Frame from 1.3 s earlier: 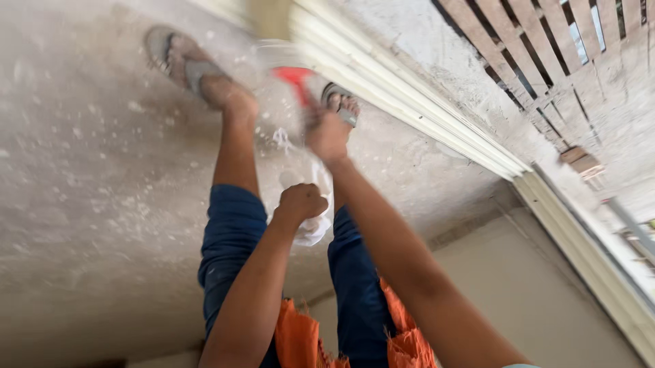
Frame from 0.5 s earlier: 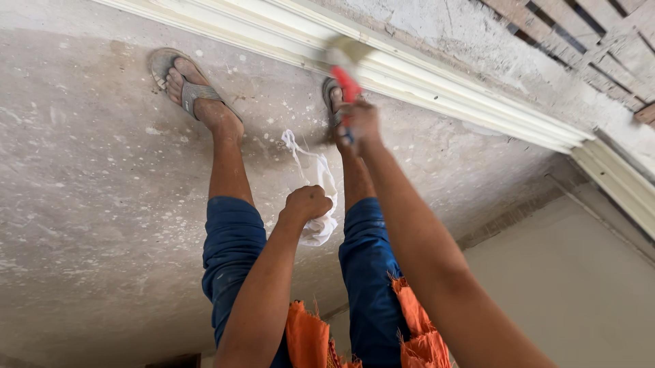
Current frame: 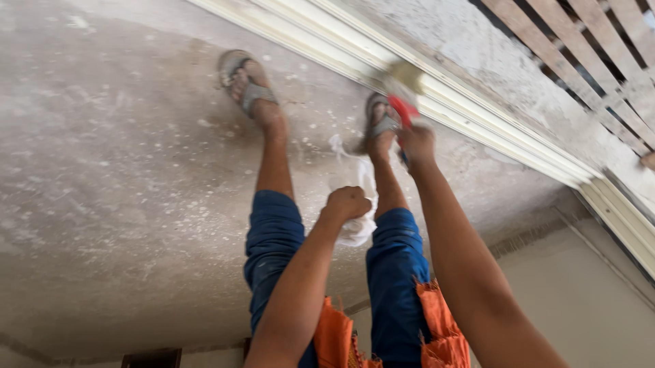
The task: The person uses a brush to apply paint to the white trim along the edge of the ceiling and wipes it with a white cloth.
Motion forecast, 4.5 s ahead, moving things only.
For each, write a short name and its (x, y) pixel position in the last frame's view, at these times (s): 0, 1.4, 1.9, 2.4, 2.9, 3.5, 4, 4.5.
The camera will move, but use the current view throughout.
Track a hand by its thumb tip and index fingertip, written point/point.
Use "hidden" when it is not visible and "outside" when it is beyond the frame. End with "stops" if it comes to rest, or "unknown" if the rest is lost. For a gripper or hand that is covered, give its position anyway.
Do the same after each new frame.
paintbrush with red handle: (402, 105) (343, 150) (92, 79) (23, 20) (32, 2) (103, 14) (128, 38) outside
white cloth: (358, 217) (19, 110) (274, 261) (235, 169) (238, 175) (258, 177) (272, 182) (245, 233)
left hand: (365, 203)/(362, 200) (56, 143)/(24, 127) (242, 208)/(239, 191) (222, 140)/(236, 126) (259, 164)/(283, 162) (274, 203)/(286, 202) (280, 186)/(276, 167) (273, 186)/(277, 165)
right hand: (396, 127)/(397, 137) (346, 181)/(348, 180) (124, 113)/(140, 121) (60, 66)/(66, 78) (46, 47)/(46, 55) (117, 61)/(111, 66) (139, 84)/(134, 86) (79, 53)/(91, 69)

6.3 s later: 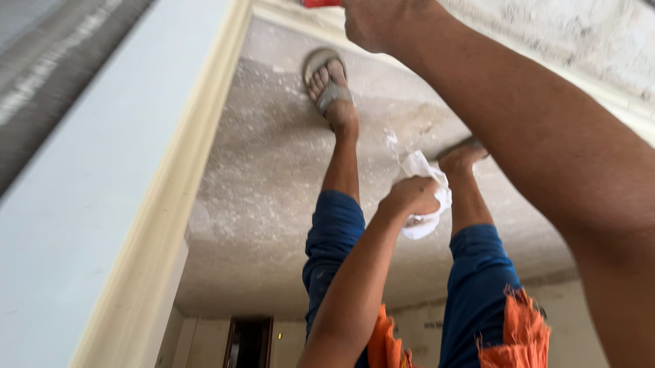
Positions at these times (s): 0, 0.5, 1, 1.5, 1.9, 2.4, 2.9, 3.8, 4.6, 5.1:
paintbrush with red handle: (319, 3) (362, 25) (452, 73) (442, 52) (465, 101) (533, 107) (432, 60) (402, 34) (470, 90) (413, 15)
white cloth: (428, 194) (422, 198) (416, 202) (402, 190) (382, 150) outside outside outside outside outside
left hand: (431, 201)/(433, 193) (420, 204)/(422, 197) (415, 202)/(417, 196) (400, 199)/(401, 192) (378, 156)/(374, 144) outside (329, 15)/outside (319, 17)/outside (257, 1)/outside outside
right hand: (367, 16)/(339, 0) (409, 61)/(398, 28) (466, 113)/(466, 78) (454, 94)/(460, 60) (487, 140)/(489, 105) (534, 145)/(538, 121) (447, 96)/(450, 74) (428, 55)/(427, 40) (487, 108)/(491, 98) (452, 42)/(456, 37)

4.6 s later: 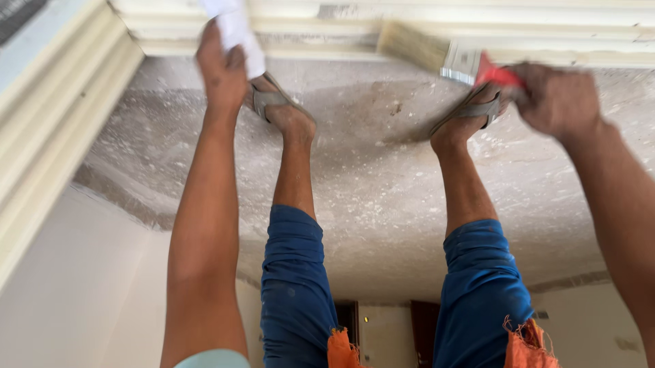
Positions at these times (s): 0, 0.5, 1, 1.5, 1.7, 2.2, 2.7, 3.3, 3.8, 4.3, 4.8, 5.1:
paintbrush with red handle: (476, 67) (387, 6) (456, 19) (436, 26) (388, 28) (384, 13) (439, 39) (370, 39) (442, 59) (370, 16) (420, 62) (378, 27)
white cloth: (237, 31) (281, 16) (283, 19) (230, 27) (248, 16) (277, 11) (208, 19) (261, 7) (200, 33) (241, 35) (191, 46) (222, 33)
left hand: (232, 45)/(216, 12) (288, 21)/(288, 5) (264, 15)/outside (248, 29)/outside (268, 29)/outside (265, 19)/outside (205, 38)/(196, 14) (285, 32)/(277, 4) (204, 62)/(198, 43) (278, 19)/outside (183, 82)/(162, 64) (251, 28)/outside
right hand: (499, 85)/(509, 69) (437, 21)/(445, 12) (471, 42)/(472, 31) (467, 52)/(487, 48) (418, 50)/(433, 39) (410, 41)/(411, 25) (461, 68)/(478, 61) (403, 51)/(404, 35) (466, 82)/(476, 69) (402, 43)/(413, 33) (446, 84)/(452, 68) (410, 52)/(424, 44)

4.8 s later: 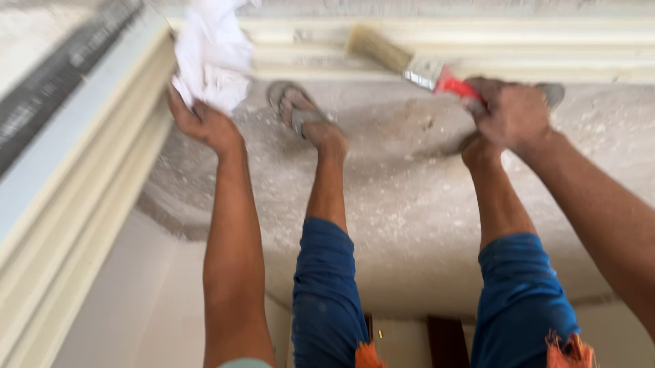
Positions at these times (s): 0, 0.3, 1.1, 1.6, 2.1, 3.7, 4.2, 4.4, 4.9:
paintbrush with red handle: (436, 78) (396, 43) (418, 49) (369, 22) (422, 73) (350, 23) (405, 80) (390, 52) (366, 49)
white cloth: (213, 56) (242, 45) (160, 36) (241, 27) (194, 36) (237, 42) (176, 58) (247, 35) (195, 64)
left hand: (203, 91)/(184, 73) (270, 40)/(266, 6) (168, 66)/(138, 50) (285, 29)/(282, 7) (186, 57)/(162, 39) (266, 30)/(256, 10) (188, 85)/(172, 71) (237, 45)/(222, 24) (187, 66)/(196, 67)
right hand: (461, 100)/(467, 85) (426, 69)/(440, 61) (443, 80)/(454, 61) (416, 30)/(408, 17) (449, 97)/(455, 77) (380, 24)/(394, 30) (423, 96)/(427, 70) (423, 76)/(422, 56) (377, 77)/(375, 73)

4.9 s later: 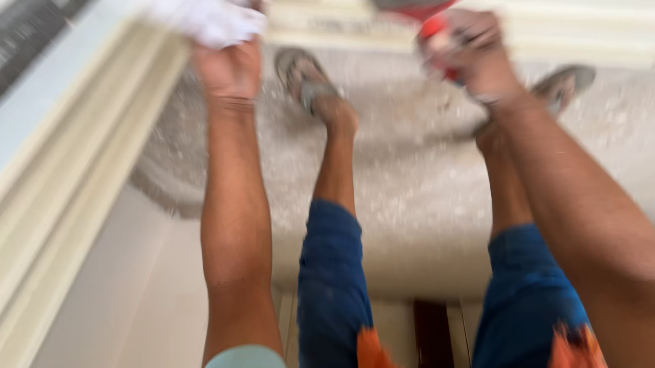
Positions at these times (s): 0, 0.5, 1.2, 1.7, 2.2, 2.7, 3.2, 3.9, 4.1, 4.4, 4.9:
paintbrush with red handle: (422, 12) (601, 102) (502, 58) (628, 65) (498, 32) (367, 44) (345, 11) outside outside outside outside
white cloth: (213, 18) (222, 12) (310, 3) (270, 13) (382, 8) (549, 255) (539, 209) (546, 197) (547, 199) (543, 194) (537, 175)
left hand: (204, 21)/(214, 22) (212, 37)/(195, 13) (358, 19)/(356, 16) (242, 18)/(215, 0) (363, 31)/(347, 23) (520, 229)/(500, 226) (532, 207)/(516, 202) (538, 194)/(525, 185) (535, 196)/(522, 189) (536, 193)/(519, 187) (527, 177)/(526, 143)
right hand: (431, 46)/(426, 42) (610, 132)/(620, 111) (527, 89)/(531, 82) (654, 101)/outside (544, 67)/(555, 53) (427, 79)/(411, 34) (396, 22)/(403, 20) (447, 14)/(455, 10) (360, 9)/(366, 5) (428, 16)/(435, 18) (388, 10)/(390, 9)

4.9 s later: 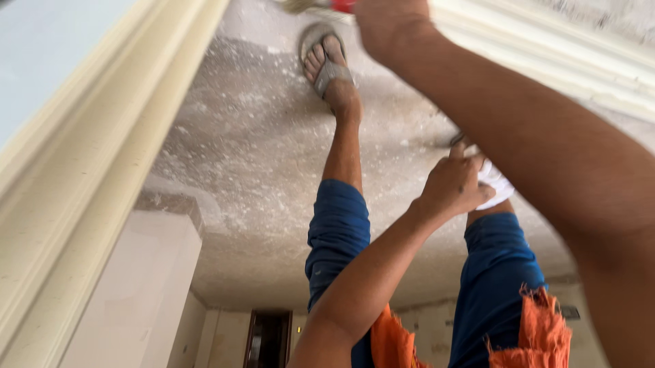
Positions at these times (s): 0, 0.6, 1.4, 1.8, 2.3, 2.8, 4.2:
paintbrush with red handle: (338, 4) (341, 43) (509, 104) (470, 65) (413, 48) (390, 41) (378, 41)
white cloth: (493, 186) (400, 127) (261, 40) outside (274, 0) outside (293, 10)
left hand: (486, 188)/(484, 158) (477, 193)/(474, 168) (279, 71)/(264, 56) (272, 12)/outside (317, 31)/outside (302, 20)/outside (293, 29)/(304, 3)
right hand: (371, 26)/(373, 27) (377, 91)/(360, 42) (526, 138)/(532, 108) (488, 97)/(492, 65) (436, 78)/(440, 51) (415, 64)/(415, 37) (404, 63)/(402, 37)

